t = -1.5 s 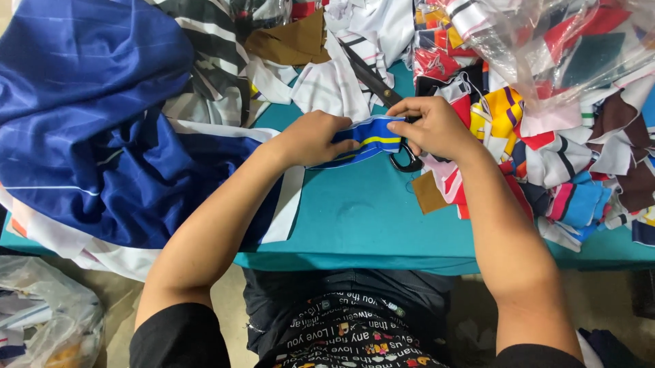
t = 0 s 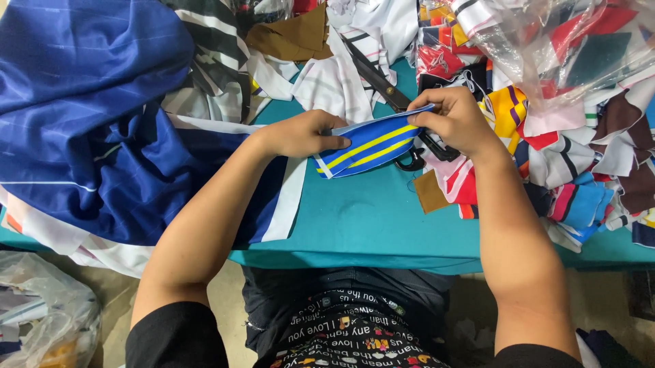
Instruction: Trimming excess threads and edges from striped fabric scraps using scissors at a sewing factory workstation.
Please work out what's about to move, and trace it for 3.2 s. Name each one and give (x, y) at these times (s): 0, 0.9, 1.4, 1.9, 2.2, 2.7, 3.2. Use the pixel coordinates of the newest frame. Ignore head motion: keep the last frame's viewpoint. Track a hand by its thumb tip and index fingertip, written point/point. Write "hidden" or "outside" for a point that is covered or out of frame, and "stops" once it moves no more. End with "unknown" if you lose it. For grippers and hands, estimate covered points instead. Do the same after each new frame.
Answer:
blue fabric strip with yellow stripes: (370, 144) (379, 135) (374, 136) (381, 140) (384, 139) (385, 137) (380, 141)
left hand: (349, 147)/(359, 149) (358, 152)/(365, 148) (353, 140)/(349, 139) (351, 133)/(330, 138) (372, 145)/(364, 126) (374, 134)/(370, 111) (382, 137)/(380, 138)
right hand: (411, 117)/(404, 112) (416, 103)/(414, 97) (404, 108)/(405, 108) (407, 105)/(407, 103) (407, 101)/(409, 100) (405, 102)/(407, 102) (390, 112)/(392, 115)

